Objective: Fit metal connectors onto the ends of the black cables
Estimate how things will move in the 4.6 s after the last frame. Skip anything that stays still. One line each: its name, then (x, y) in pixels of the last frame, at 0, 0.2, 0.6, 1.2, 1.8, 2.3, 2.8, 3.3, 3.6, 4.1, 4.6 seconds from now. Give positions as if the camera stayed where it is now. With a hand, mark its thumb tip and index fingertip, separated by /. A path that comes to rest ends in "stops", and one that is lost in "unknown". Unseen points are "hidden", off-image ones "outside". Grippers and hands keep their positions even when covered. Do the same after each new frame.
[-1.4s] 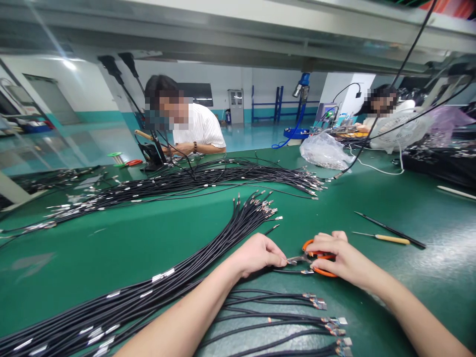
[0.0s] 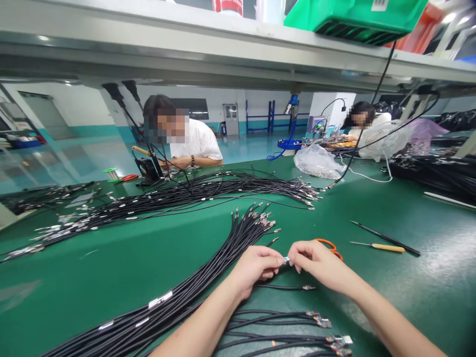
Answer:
left hand: (286, 261)/(286, 264) (287, 261)/(288, 262) (291, 263)/(291, 268) (288, 262)/(289, 265) (290, 268)/(290, 266) (289, 266)/(289, 267) (291, 268)/(288, 265) (291, 269)/(288, 266) (292, 270)/(290, 269) (290, 270)/(288, 268) (288, 268)/(288, 269)

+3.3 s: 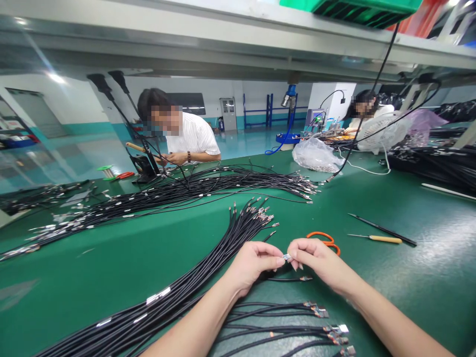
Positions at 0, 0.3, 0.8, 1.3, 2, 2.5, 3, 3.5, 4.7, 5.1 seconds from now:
left hand: (288, 263)/(286, 260) (289, 264)/(287, 264) (288, 264)/(285, 263) (285, 263)/(285, 263) (290, 261)/(288, 266) (286, 252)/(287, 266) (288, 264)/(286, 262) (286, 260)/(286, 263) (287, 266)/(293, 265) (294, 269)/(292, 268)
right hand: (289, 252)/(294, 264) (289, 253)/(294, 265) (289, 255)/(294, 265) (291, 256)/(297, 267) (291, 257)/(296, 267) (292, 256)/(297, 267) (290, 256)/(292, 264) (290, 257)/(294, 266) (295, 260)/(296, 267) (295, 263)/(299, 270)

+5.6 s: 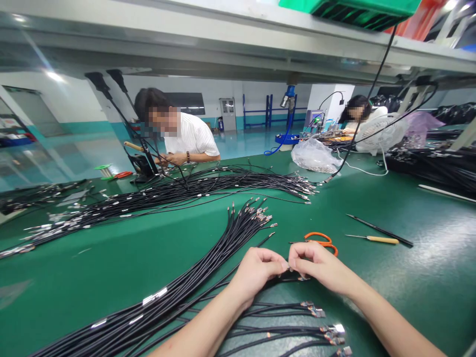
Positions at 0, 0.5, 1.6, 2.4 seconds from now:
black cable with metal connector: (289, 268) (288, 266) (287, 273) (287, 253)
left hand: (289, 265)/(289, 272) (290, 270)/(289, 270) (276, 253)/(280, 254) (284, 261)/(287, 259)
right hand: (293, 264)/(297, 273) (294, 264)/(297, 271) (297, 271)/(300, 280) (297, 246)/(303, 258)

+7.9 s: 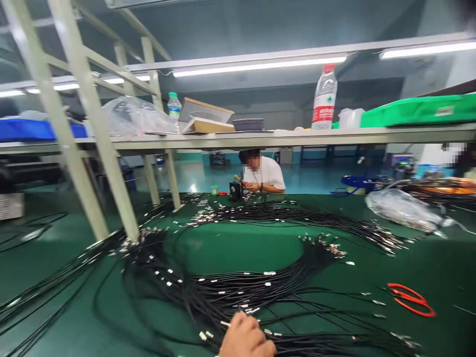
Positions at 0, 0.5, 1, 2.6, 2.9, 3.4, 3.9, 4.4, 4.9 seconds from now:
small bunch of black cables with connectors: (305, 327) (259, 237) (276, 211) hidden hidden hidden hidden hidden hidden
left hand: (275, 347)/(275, 353) (221, 217)/(223, 219) (202, 209)/(199, 213) (295, 285)/(289, 263) (317, 264)/(320, 264) (344, 273)/(347, 266) (361, 266)/(358, 271) (360, 266)/(360, 277) (360, 267)/(357, 272)

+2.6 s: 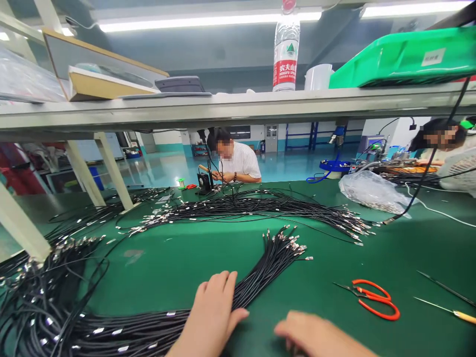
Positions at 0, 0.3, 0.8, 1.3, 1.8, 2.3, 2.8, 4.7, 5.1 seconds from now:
black cable with metal connector: hidden hidden (311, 273) (315, 277) (316, 280) (316, 281) (316, 282) (256, 326) hidden
left hand: (241, 310)/(239, 278) (275, 272)/(280, 271) (303, 285)/(308, 275) (321, 279)/(318, 284) (319, 280)/(320, 293) (320, 281)/(316, 286) (321, 283)/(318, 289) (351, 350)/(346, 351) (265, 258)/(267, 262)
right hand: (288, 352)/(279, 345) (324, 259)/(321, 268) (326, 254)/(322, 263) (321, 268)/(317, 273) (319, 268)/(329, 291) (320, 271)/(332, 293) (319, 270)/(330, 294) (321, 265)/(312, 249) (306, 277)/(297, 274)

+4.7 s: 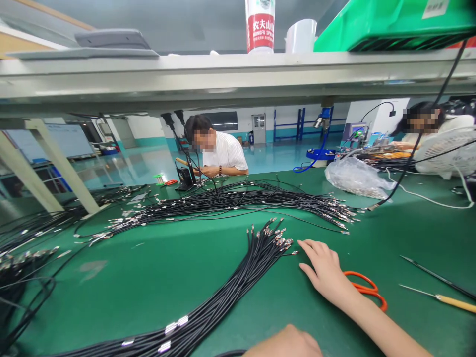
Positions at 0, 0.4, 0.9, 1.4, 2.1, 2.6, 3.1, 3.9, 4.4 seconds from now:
black cable with metal connector: hidden hidden (243, 238) (292, 275) (303, 285) (303, 291) (302, 290) (299, 289) (298, 290)
left hand: outside (246, 262)/(248, 267) (240, 258)/(239, 259) (285, 287)/(291, 282) (303, 291)/(305, 289) (305, 291)/(306, 302) (305, 295)/(302, 297) (303, 295)/(301, 300) (302, 297)/(298, 303)
right hand: (306, 264)/(297, 246) (291, 280)/(282, 277) (296, 271)/(288, 274) (307, 257)/(297, 264) (306, 267)/(322, 293) (304, 275)/(319, 301) (304, 277)/(317, 302) (303, 278)/(315, 302) (302, 279)/(312, 302)

